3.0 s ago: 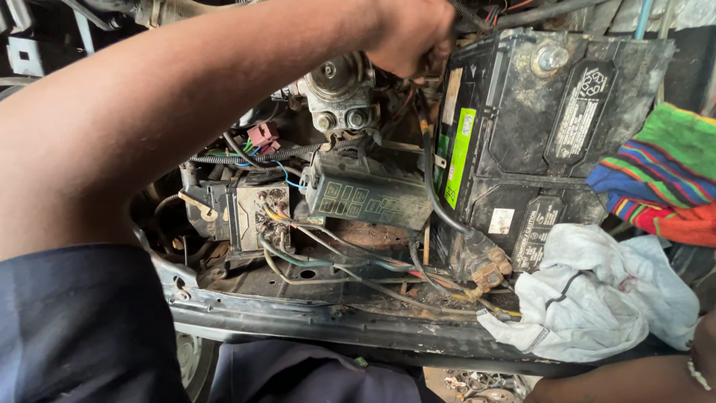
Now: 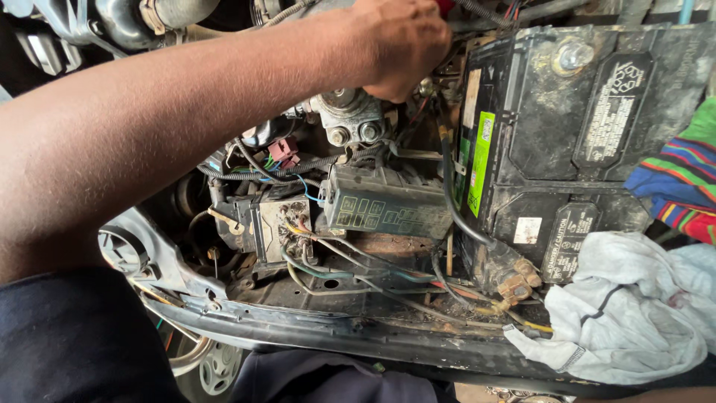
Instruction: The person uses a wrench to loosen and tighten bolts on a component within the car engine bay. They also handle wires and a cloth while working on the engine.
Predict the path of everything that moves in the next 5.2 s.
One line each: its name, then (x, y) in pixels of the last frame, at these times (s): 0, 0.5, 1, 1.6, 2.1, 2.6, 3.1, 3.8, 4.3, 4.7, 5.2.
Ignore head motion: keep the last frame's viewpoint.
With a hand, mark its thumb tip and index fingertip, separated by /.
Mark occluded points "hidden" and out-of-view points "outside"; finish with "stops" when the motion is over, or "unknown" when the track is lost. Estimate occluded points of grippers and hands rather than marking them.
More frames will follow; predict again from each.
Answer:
metal banjo bolt: hidden hidden hidden hidden hidden hidden (611, 64) (367, 256) (356, 238) (344, 214) (342, 199)
thin curved fuel hose: (248, 157) (225, 106) (255, 146) outside (272, 39) stops
left hand: (384, 63)/(386, 64) (364, 49)/(366, 35) (366, 48)/(376, 34) (328, 34)/(330, 18) (298, 196)/(299, 176) (283, 186)/(277, 160) (331, 225)/(323, 190) (352, 247)/(363, 218) (341, 216)/(352, 192) (341, 191)/(358, 165) (342, 182)/(357, 160)

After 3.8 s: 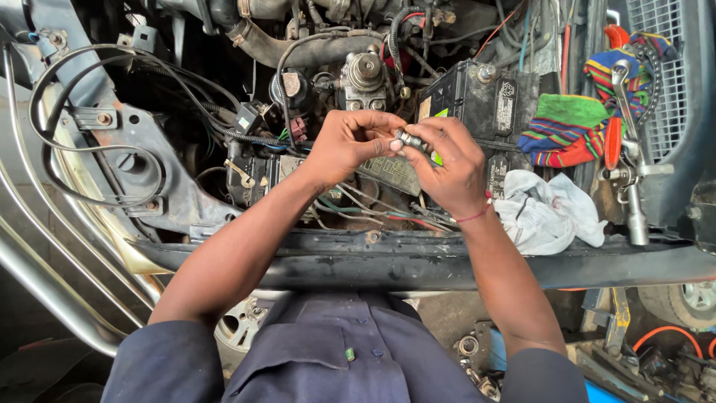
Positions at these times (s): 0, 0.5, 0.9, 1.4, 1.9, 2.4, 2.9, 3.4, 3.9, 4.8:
metal banjo bolt: (412, 141) (403, 132) (390, 123) (383, 120) (390, 131) (365, 115) (376, 32) (371, 42) (363, 39) (369, 42)
thin curved fuel hose: (293, 47) (293, 47) (293, 47) (293, 47) (293, 47) (293, 47) (293, 47) hidden hidden (296, 61)
left hand: (394, 144)/(402, 127) (382, 130)/(394, 113) (375, 122)/(385, 110) (371, 121)/(382, 110) (384, 130)/(383, 113) (359, 109)/(350, 104) (320, 113)/(318, 85) (328, 20)/(331, 16) (349, 28)/(359, 21) (363, 45)/(368, 37)
right hand: (405, 148)/(412, 128) (409, 149)/(419, 134) (390, 150)/(393, 149) (379, 176)/(370, 160) (397, 130)/(386, 112) (376, 111)/(371, 102) (377, 31)/(377, 22) (374, 36)/(373, 28) (365, 43)/(366, 35) (372, 35)/(370, 31)

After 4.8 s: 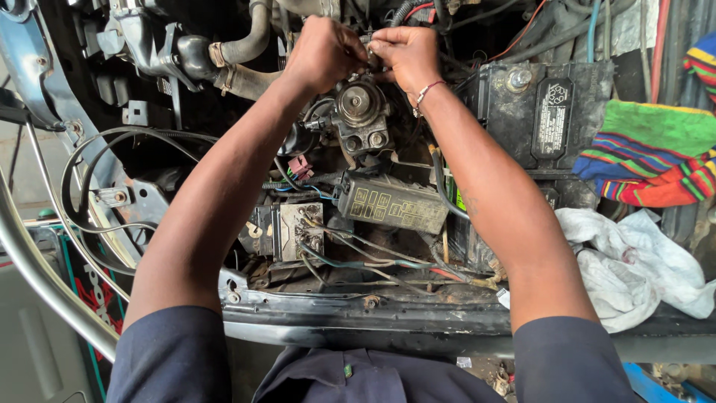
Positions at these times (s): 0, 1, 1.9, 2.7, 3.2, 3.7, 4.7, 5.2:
thin curved fuel hose: (293, 94) (273, 86) (263, 110) (260, 107) (270, 89) (279, 74) hidden hidden
left hand: (359, 65)/(363, 55) (359, 66)/(349, 59) (349, 66)/(376, 65) (356, 57)/(384, 53) (358, 59)/(357, 34) (368, 53)/(368, 47) (368, 76)/(378, 68) (378, 34)/(368, 50)
right hand: (372, 44)/(371, 39) (376, 42)/(372, 43) (373, 45)/(369, 45) (379, 51)/(371, 48) (376, 52)/(371, 47) (377, 57)/(371, 51) (378, 59)/(372, 54) (378, 58)/(375, 55)

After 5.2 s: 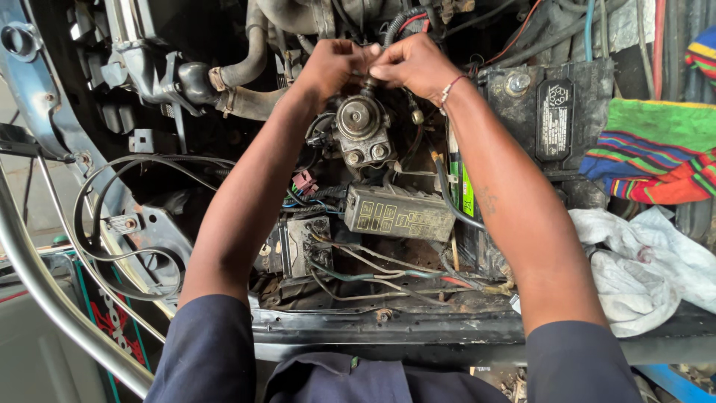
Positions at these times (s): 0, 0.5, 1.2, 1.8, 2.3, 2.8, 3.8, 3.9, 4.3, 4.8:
thin curved fuel hose: hidden (275, 103) (277, 97) (277, 94) (279, 89) (296, 83) (301, 84) (297, 86) (301, 83) (306, 75)
left hand: (375, 51)/(365, 66) (378, 63)/(367, 68) (384, 68)/(372, 70) (385, 65)/(371, 68) (394, 55)/(380, 57) (404, 50)/(374, 37) (402, 60)/(381, 47) (398, 57)/(385, 47) (402, 59)/(389, 43) (410, 52)/(400, 41)
right hand: (376, 73)/(373, 70) (384, 80)/(374, 64) (381, 91)/(374, 85) (385, 80)/(381, 79) (437, 76)/(440, 50) (601, 270)/(648, 269) (615, 267)/(651, 268) (616, 268)/(651, 267) (616, 269)/(650, 268) (625, 268)/(658, 268)

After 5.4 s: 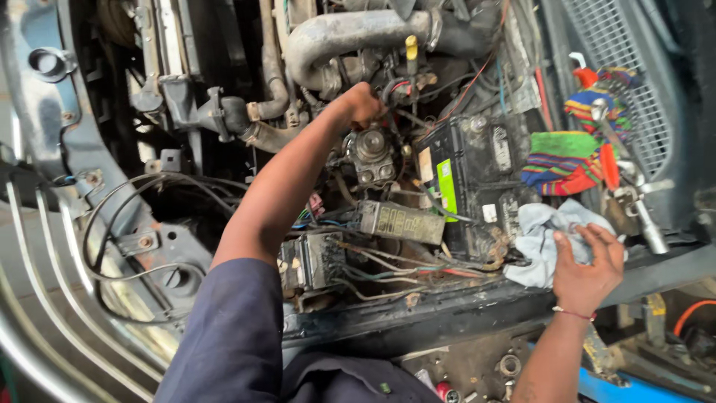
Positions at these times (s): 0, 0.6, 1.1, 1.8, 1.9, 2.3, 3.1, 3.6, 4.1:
multicolored striped cloth: (571, 150) (571, 150) (571, 150) (571, 150) (571, 150) (571, 150) (596, 115) (580, 132) (581, 147)
silver combination wrench: (618, 143) (618, 143) (618, 143) (618, 143) (618, 143) (618, 143) (650, 119) (633, 164) (610, 167)
left hand: (389, 111)/(375, 113) (387, 119)/(372, 110) (377, 113)/(363, 114) (363, 119)/(345, 104) (361, 118)/(350, 108) (362, 119)/(349, 105) (362, 117)/(355, 107) (484, 142)/(488, 123) (573, 160)/(587, 122)
right hand: (557, 240)/(577, 234) (560, 240)/(581, 233) (554, 244)/(573, 239) (541, 253)/(561, 245) (550, 255)/(576, 245) (576, 182)/(618, 163) (634, 110)/(640, 118) (631, 126)/(640, 119) (618, 161)/(619, 149)

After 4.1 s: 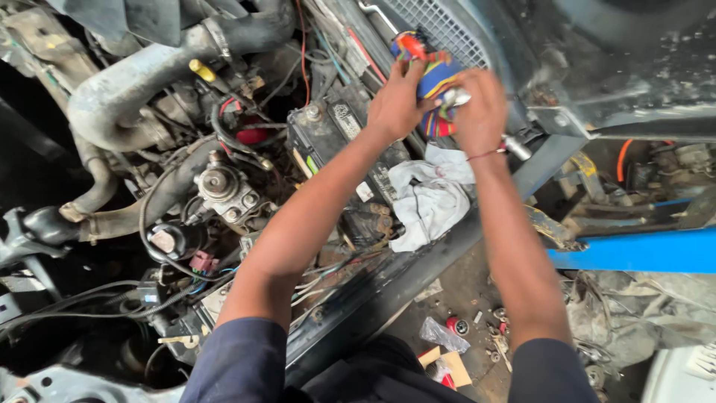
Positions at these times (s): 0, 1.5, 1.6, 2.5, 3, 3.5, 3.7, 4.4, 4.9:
multicolored striped cloth: (434, 85) (275, 195) (291, 207) (378, 185) (366, 189) stops
silver combination wrench: (461, 101) (451, 98) (450, 99) (461, 107) (470, 114) stops
metal banjo bolt: hidden hidden hidden hidden (358, 256) (314, 260) (312, 253) (288, 141) (283, 144)
left hand: (434, 100)/(427, 57) (247, 165)/(274, 157) (274, 178)/(297, 172) (405, 157)/(381, 116) (353, 259)/(354, 234) (309, 264)/(305, 249) (300, 257)/(294, 244) (241, 255)/(237, 244) (239, 254)/(236, 245)
right hand: (469, 87)/(464, 76) (437, 120)/(430, 101) (438, 122)/(430, 103) (458, 109)/(461, 94) (373, 252)/(367, 241) (318, 272)/(311, 252) (316, 262)/(313, 246) (294, 136)/(289, 134) (288, 142)/(281, 135)

